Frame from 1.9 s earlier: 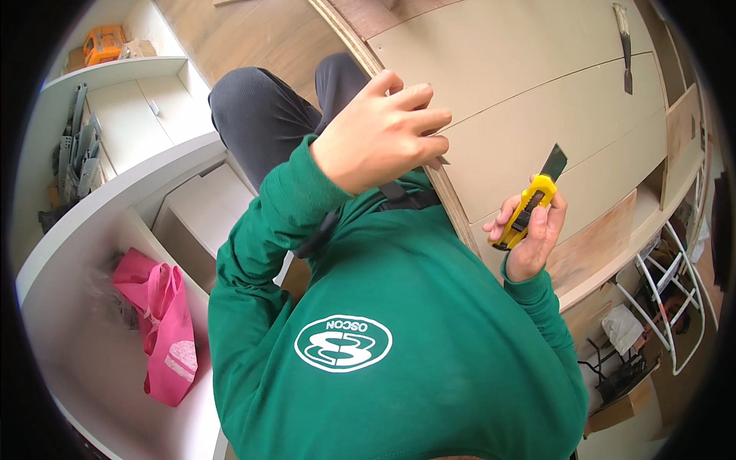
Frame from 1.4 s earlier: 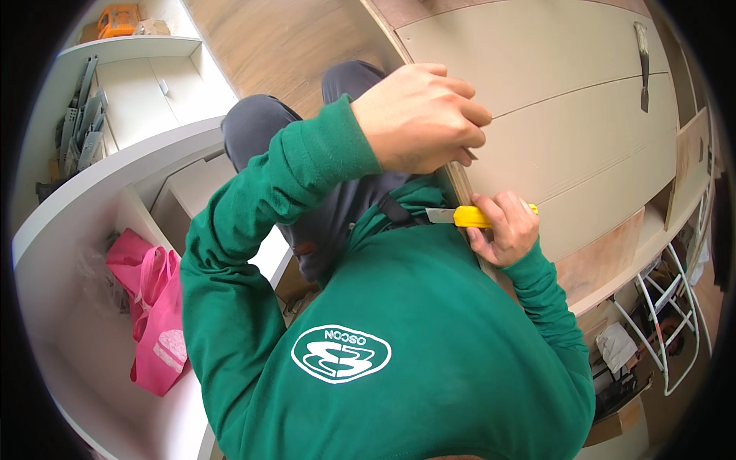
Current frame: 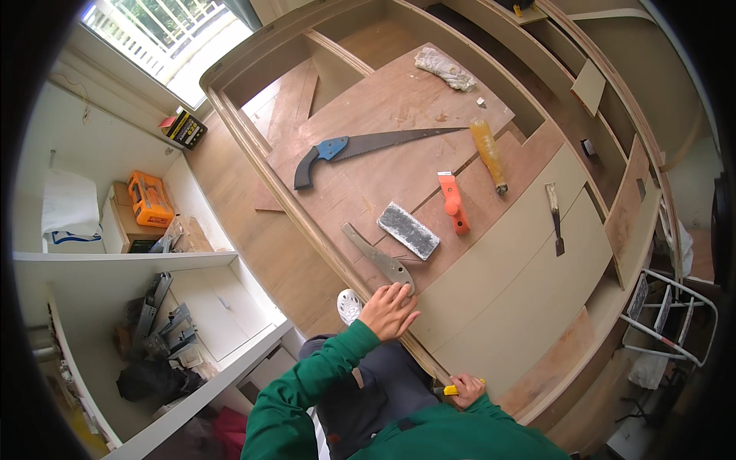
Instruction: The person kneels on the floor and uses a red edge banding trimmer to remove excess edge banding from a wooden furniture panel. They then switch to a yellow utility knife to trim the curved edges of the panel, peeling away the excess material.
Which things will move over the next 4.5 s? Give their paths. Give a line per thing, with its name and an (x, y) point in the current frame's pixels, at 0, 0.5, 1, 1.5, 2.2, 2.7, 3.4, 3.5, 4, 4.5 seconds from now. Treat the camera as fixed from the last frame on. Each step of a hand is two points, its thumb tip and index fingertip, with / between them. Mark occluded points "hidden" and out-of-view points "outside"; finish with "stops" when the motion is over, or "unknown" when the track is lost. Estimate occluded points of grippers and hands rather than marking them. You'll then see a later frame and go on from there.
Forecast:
yellow utility knife: (459, 389) (462, 383) (471, 403) (400, 418) (378, 362) (378, 348) (385, 344) stops
beige edge banding strip: hidden hidden hidden hidden (411, 326) (406, 321) (405, 332) (405, 329) (412, 322) (423, 335)
left hand: (417, 313)/(414, 298) (362, 360)/(361, 333) (297, 396)/(293, 385) (384, 321)/(396, 319) (427, 344)/(432, 352) (432, 341)/(435, 350) (429, 347)/(432, 351) (429, 344)/(434, 349) (437, 341)/(443, 344) (439, 347)/(444, 349)
right hand: (448, 391)/(451, 378) (456, 390)/(465, 378) (465, 412)/(471, 406) (414, 415)/(406, 410) (385, 368)/(383, 357) (386, 358)/(385, 338) (397, 348)/(396, 336) stops

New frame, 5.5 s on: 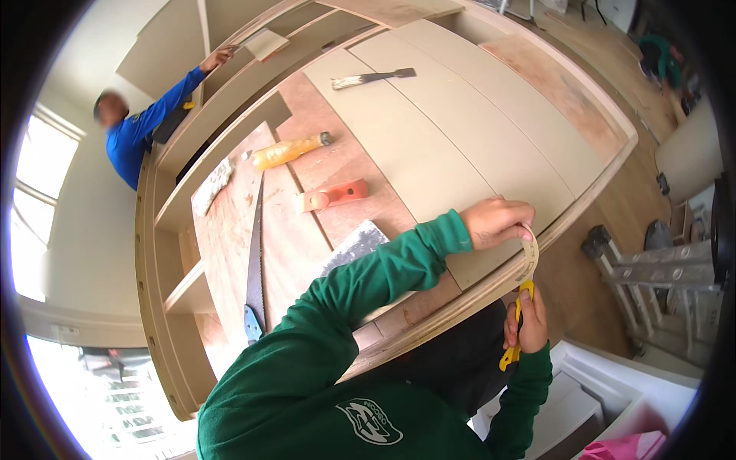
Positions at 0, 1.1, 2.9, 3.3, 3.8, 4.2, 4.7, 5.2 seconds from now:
yellow utility knife: (520, 316) (579, 293) outside outside (543, 34) (562, 29) (560, 25) outside
beige edge banding strip: (532, 253) (493, 268) hidden hidden hidden hidden hidden hidden
gray metal scraper blade: hidden outside outside outside (368, 7) (367, 4) (368, 7) hidden
left hand: (528, 237)/(521, 226) (459, 206)/(473, 179) outside/(550, 1) outside (552, 24)/(554, 33) (569, 22)/(571, 28) (567, 17)/(568, 23) outside
right hand: (528, 286)/(510, 287) (576, 299)/(579, 286) outside outside (371, 13)/(374, 5) (372, 16)/(376, 6) (373, 13)/(377, 11) (247, 43)/(246, 45)

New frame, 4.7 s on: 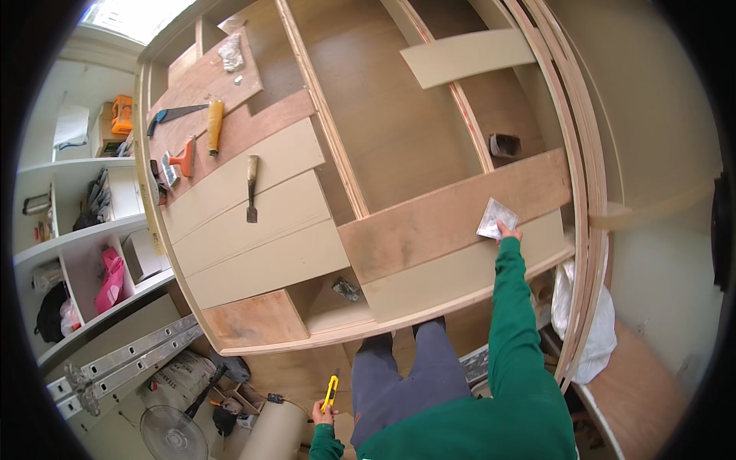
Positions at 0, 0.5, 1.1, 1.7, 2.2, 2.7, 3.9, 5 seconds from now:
yellow utility knife: (330, 393) (368, 405) (389, 416) (291, 401) (217, 431) (162, 381) (71, 259) (76, 222)
left hand: (329, 406)/(326, 401) (368, 418)/(363, 413) (392, 429)/(388, 425) (301, 423)/(300, 413) (223, 443)/(221, 437) (194, 420)/(188, 413) (113, 249)/(115, 242) (124, 173)/(130, 168)
right hand: (493, 219)/(509, 228) (456, 30)/(456, 29) (424, 2)/outside (300, 413)/(300, 405) (218, 437)/(222, 432) (161, 383)/(164, 380) (68, 258)/(75, 266) (73, 225)/(80, 213)

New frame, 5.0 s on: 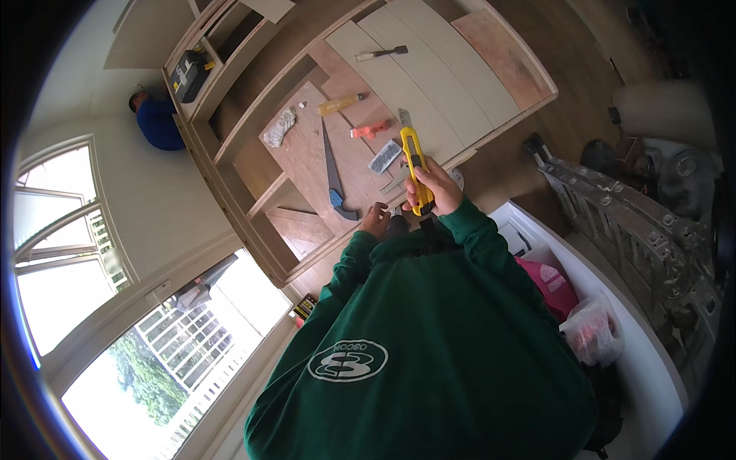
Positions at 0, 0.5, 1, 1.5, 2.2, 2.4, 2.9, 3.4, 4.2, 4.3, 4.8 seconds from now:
yellow utility knife: (415, 163) (454, 196) (485, 187) (480, 174) (468, 187) (473, 187) (469, 187) (472, 169) (452, 176) stops
beige edge banding strip: hidden (440, 168) (440, 168) (440, 168) (440, 168) (440, 168) (440, 168) (440, 168) (449, 159) (449, 160) (454, 157)
left hand: (388, 214)/(383, 207) (390, 218)/(390, 204) (404, 196)/(409, 187) (404, 195)/(410, 186) (408, 194)/(414, 183) (408, 194)/(413, 185) (410, 194)/(414, 186) (466, 141)/(476, 133) (467, 140)/(469, 138) (466, 141)/(469, 139) (469, 142)/(475, 142)
right hand: (418, 164)/(402, 157) (457, 200)/(444, 194) (490, 187)/(479, 184) (487, 172)/(474, 174) (468, 192)/(466, 182) (471, 192)/(469, 182) (465, 194)/(469, 183) (472, 168)/(474, 165) (457, 169)/(453, 166) stops

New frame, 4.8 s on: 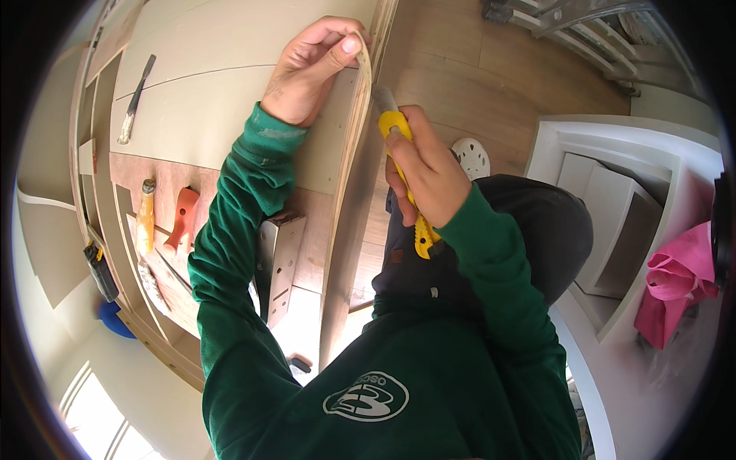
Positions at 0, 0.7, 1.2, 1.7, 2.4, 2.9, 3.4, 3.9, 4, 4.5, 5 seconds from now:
yellow utility knife: (405, 170) (397, 172) (424, 168) (444, 161) (423, 148) (404, 155) (392, 159) (403, 159) (405, 160) (406, 168) (410, 173)
beige edge banding strip: (360, 121) (354, 133) (392, 124) (415, 140) (390, 140) (354, 144) (341, 141) (365, 137) (371, 134) (387, 136) (395, 125)
left hand: (345, 45)/(363, 33) (339, 44)/(353, 36) (372, 46)/(384, 44) (386, 49)/(396, 47) (361, 48)/(369, 46) (329, 52)/(337, 53) (333, 50)/(332, 51) (330, 60)/(333, 61) (337, 55)/(344, 55) (347, 53)/(357, 51) (351, 50)/(359, 50)
right hand: (393, 136)/(381, 136) (386, 143)/(377, 146) (396, 135)/(394, 145) (410, 141)/(403, 137) (392, 139)/(390, 144) (382, 141)/(375, 135) (376, 143)/(371, 143) (390, 141)/(383, 135) (392, 140)/(382, 142) (396, 133)/(385, 138) (402, 119)/(389, 130)

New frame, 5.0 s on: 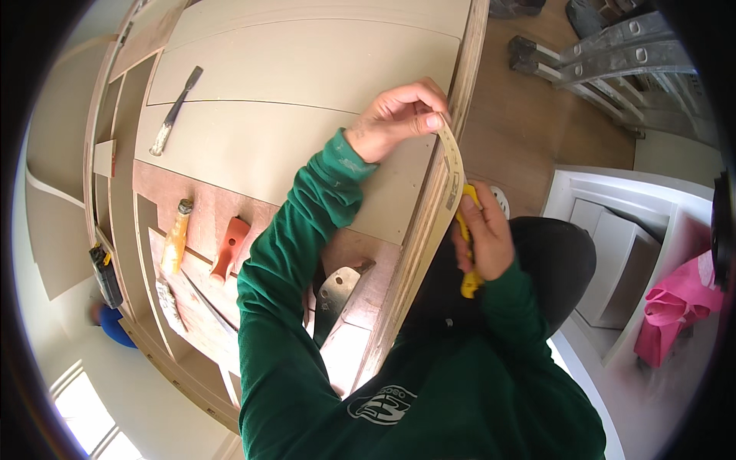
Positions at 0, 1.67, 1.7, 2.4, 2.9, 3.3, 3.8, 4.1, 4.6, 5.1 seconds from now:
yellow utility knife: (468, 230) (497, 119) (494, 113) (487, 140) (595, 81) (527, 232) (484, 232) (467, 214) (461, 232) (462, 228)
beige edge banding strip: (452, 184) (446, 154) (446, 150) (445, 179) (445, 167) (438, 171) (433, 184) stops
left hand: (437, 119)/(443, 120) (385, 60)/(408, 57) (380, 57)/(402, 56) (444, 119)/(438, 111) (450, 99)/(443, 111) (435, 108)/(437, 115) (409, 118)/(418, 109) (411, 136)/(422, 118) (436, 134)/(433, 121) (419, 160)/(410, 142)
right hand: (467, 185)/(450, 189) (459, 110)/(462, 99) (455, 105)/(456, 94) (489, 122)/(496, 121) (603, 81)/(604, 81) (527, 243)/(522, 209) (494, 247)/(481, 204) (467, 227)/(467, 198) (463, 212)/(448, 203) (452, 197)/(439, 208)

